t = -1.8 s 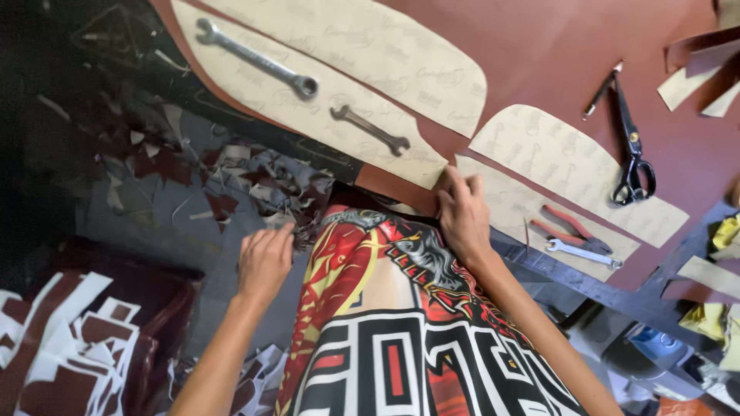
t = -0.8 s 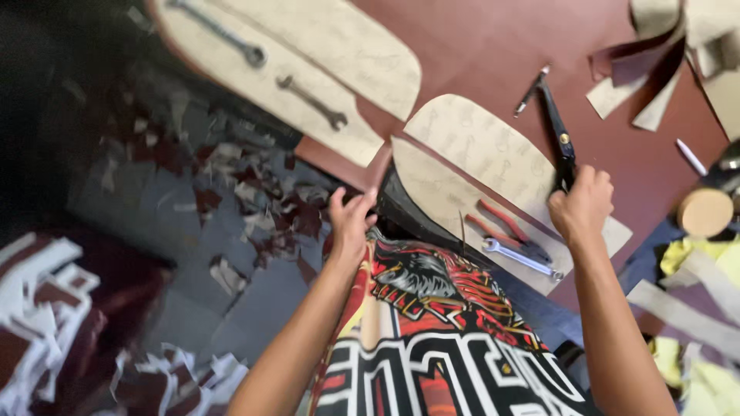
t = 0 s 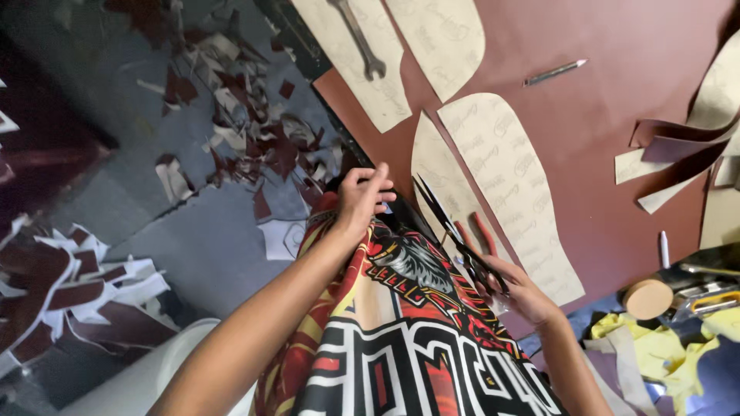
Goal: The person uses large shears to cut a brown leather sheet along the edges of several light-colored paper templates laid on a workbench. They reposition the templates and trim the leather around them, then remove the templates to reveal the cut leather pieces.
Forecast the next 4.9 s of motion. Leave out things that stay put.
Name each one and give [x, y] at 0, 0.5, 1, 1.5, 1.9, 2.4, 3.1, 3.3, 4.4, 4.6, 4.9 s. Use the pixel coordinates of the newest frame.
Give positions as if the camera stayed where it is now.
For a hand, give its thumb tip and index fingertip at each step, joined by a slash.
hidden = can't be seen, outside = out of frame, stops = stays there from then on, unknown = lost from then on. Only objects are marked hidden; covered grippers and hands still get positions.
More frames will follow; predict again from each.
large black shears: [453, 231] [450, 218] [435, 213] [425, 202] [415, 188] [410, 177] [388, 143] [388, 145] [366, 114] [359, 106] [353, 96]
short wide brown leather offcut: [356, 122] [356, 122] [351, 121] [352, 116] [350, 115] [349, 118] [353, 120] [352, 122] [340, 120] hidden hidden
left hand: [380, 172]/[376, 177] [389, 177]/[383, 178] [387, 174]/[382, 176] [380, 162]/[379, 167] [377, 160]/[378, 165] [375, 163]/[376, 171] [375, 172]/[372, 179] [372, 173]/[369, 179] [308, 143]/[305, 139] [296, 134]/[295, 133] [300, 114]/[300, 110]
right hand: [490, 279]/[472, 266] [479, 260]/[465, 249] [463, 249]/[450, 234] [451, 239]/[438, 228] [441, 231]/[429, 217] [433, 218]/[423, 204] [414, 185]/[403, 174] [412, 186]/[402, 175] [387, 149]/[377, 141] [380, 139]/[371, 132] [374, 135]/[367, 125]

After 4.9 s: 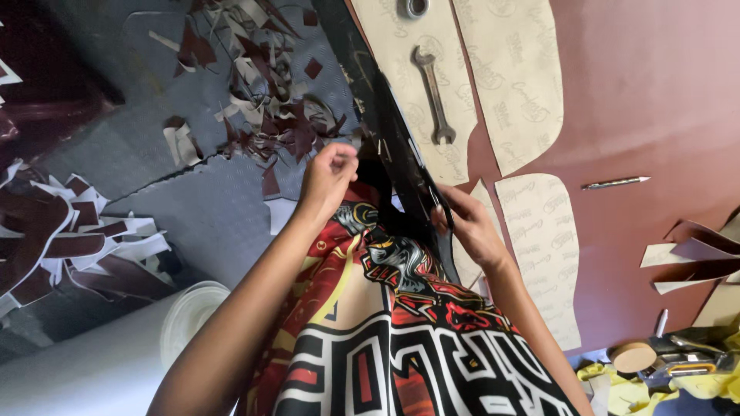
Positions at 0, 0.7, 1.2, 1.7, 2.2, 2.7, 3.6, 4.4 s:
large black shears: [417, 159] [407, 144] [399, 119] [392, 105] [381, 96] [363, 59] [324, 13] outside
left hand: [356, 160]/[355, 154] [338, 155]/[338, 149] [322, 121]/[323, 115] [336, 74]/[339, 69] [349, 17]/[350, 25] [333, 26]/[332, 35] [282, 5]/[278, 11] outside
right hand: [435, 209]/[425, 190] [427, 187]/[416, 171] [421, 173]/[411, 158] [413, 151]/[402, 137] [403, 148]/[396, 131] [377, 121]/[373, 105] [320, 75]/[318, 64] [265, 35]/[278, 27]

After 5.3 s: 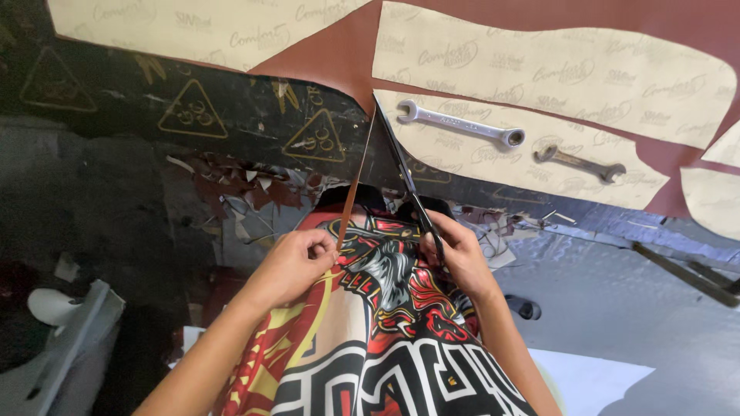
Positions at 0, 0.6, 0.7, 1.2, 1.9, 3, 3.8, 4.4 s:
large black shears: [408, 183] [431, 206] [471, 219] outside outside outside outside outside
long thin brown leather strip: [355, 185] [312, 152] [270, 162] [451, 216] stops
left hand: [335, 256]/[330, 257] [280, 226]/[279, 222] [252, 230]/[248, 229] outside outside outside outside outside
right hand: [426, 236]/[416, 214] [468, 265]/[455, 246] [510, 268]/[495, 252] outside outside outside outside outside

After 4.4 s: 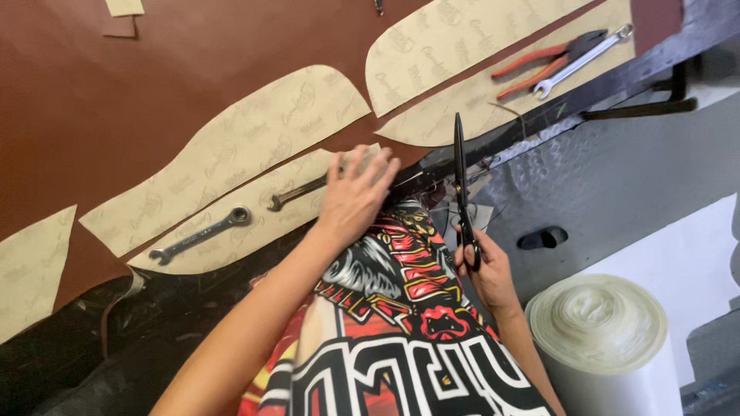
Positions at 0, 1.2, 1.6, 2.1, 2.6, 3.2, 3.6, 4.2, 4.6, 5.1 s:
large black shears: [460, 191] [257, 241] [254, 233] [258, 232] [247, 234] [228, 234] [223, 234] [206, 241] [194, 259] [190, 261]
left hand: [383, 192]/[394, 159] [162, 251]/[89, 227] [177, 249]/[101, 221] [176, 250]/[112, 206] [176, 250]/[105, 208] [174, 251]/[98, 210] [174, 251]/[101, 208] [140, 253]/[83, 201] stops
right hand: [469, 244]/[459, 226] [294, 262]/[298, 266] [286, 253]/[291, 253] [289, 249]/[289, 246] [277, 255]/[274, 249] [262, 261]/[264, 254] [257, 264]/[254, 252] [234, 284]/[236, 272] [204, 302]/[210, 290] [196, 301]/[202, 290]

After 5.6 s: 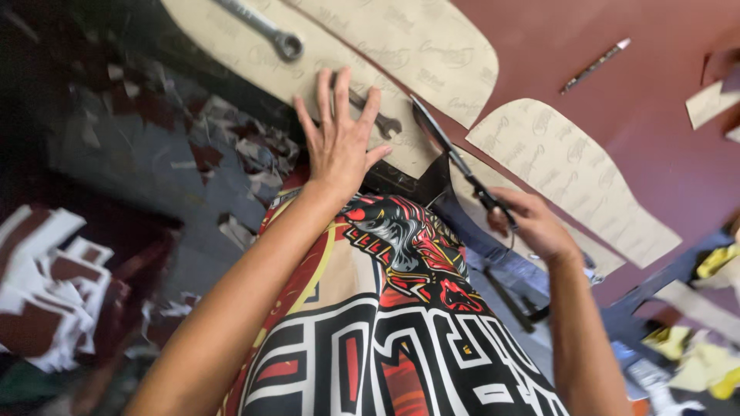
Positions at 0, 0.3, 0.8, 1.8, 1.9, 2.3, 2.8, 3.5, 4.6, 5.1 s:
large black shears: [460, 164] [462, 142] [452, 130] [422, 111] [420, 105] [418, 100] [402, 85] [363, 59] [317, 20] [304, 11]
left hand: [388, 151]/[375, 90] [386, 151]/[374, 89] [387, 149]/[344, 98] [384, 151]/[343, 100] [384, 152]/[343, 101] [383, 136]/[348, 102] [266, 56]/outside [280, 58]/outside [197, 30]/outside [202, 35]/outside
right hand: [490, 211]/[478, 201] [505, 187]/[490, 174] [490, 178]/[476, 166] [463, 147]/[448, 137] [463, 145]/[448, 139] [467, 145]/[451, 140] [421, 88]/[414, 74] [410, 97]/[400, 89] [357, 55]/[352, 56] [339, 41]/[339, 43]

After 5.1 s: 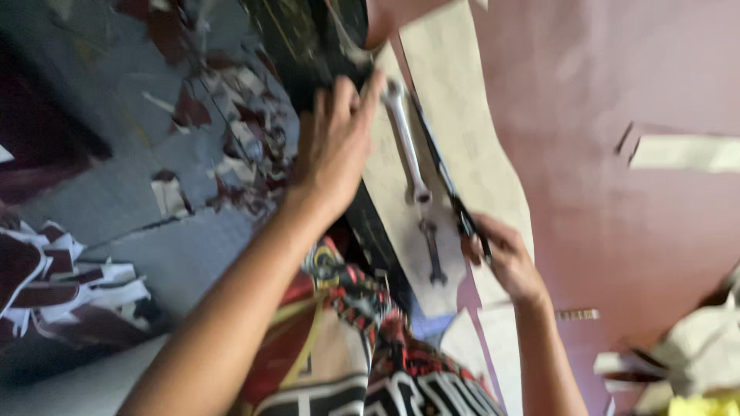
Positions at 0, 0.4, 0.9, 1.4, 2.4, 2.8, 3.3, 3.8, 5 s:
large black shears: [449, 185] [441, 169] [432, 149] [427, 141] [426, 111] [462, 138] [503, 200] [538, 314] [489, 330]
long thin brown leather strip: [345, 37] [345, 37] [345, 37] [345, 37] [345, 37] [297, 1] [281, 47] hidden hidden
left hand: [364, 148]/[376, 72] [368, 148]/[374, 70] [368, 145]/[375, 63] [370, 146]/[374, 67] [355, 132]/[370, 73] [321, 72]/[332, 40] [230, 115]/[233, 93] [325, 98]/[340, 67] [389, 68]/[399, 43]
right hand: [469, 237]/[455, 218] [463, 227]/[449, 210] [456, 205]/[441, 188] [451, 198]/[437, 181] [455, 165]/[440, 154] [484, 195]/[468, 191] [514, 266]/[494, 246] [522, 359]/[506, 335] [461, 367]/[460, 346]

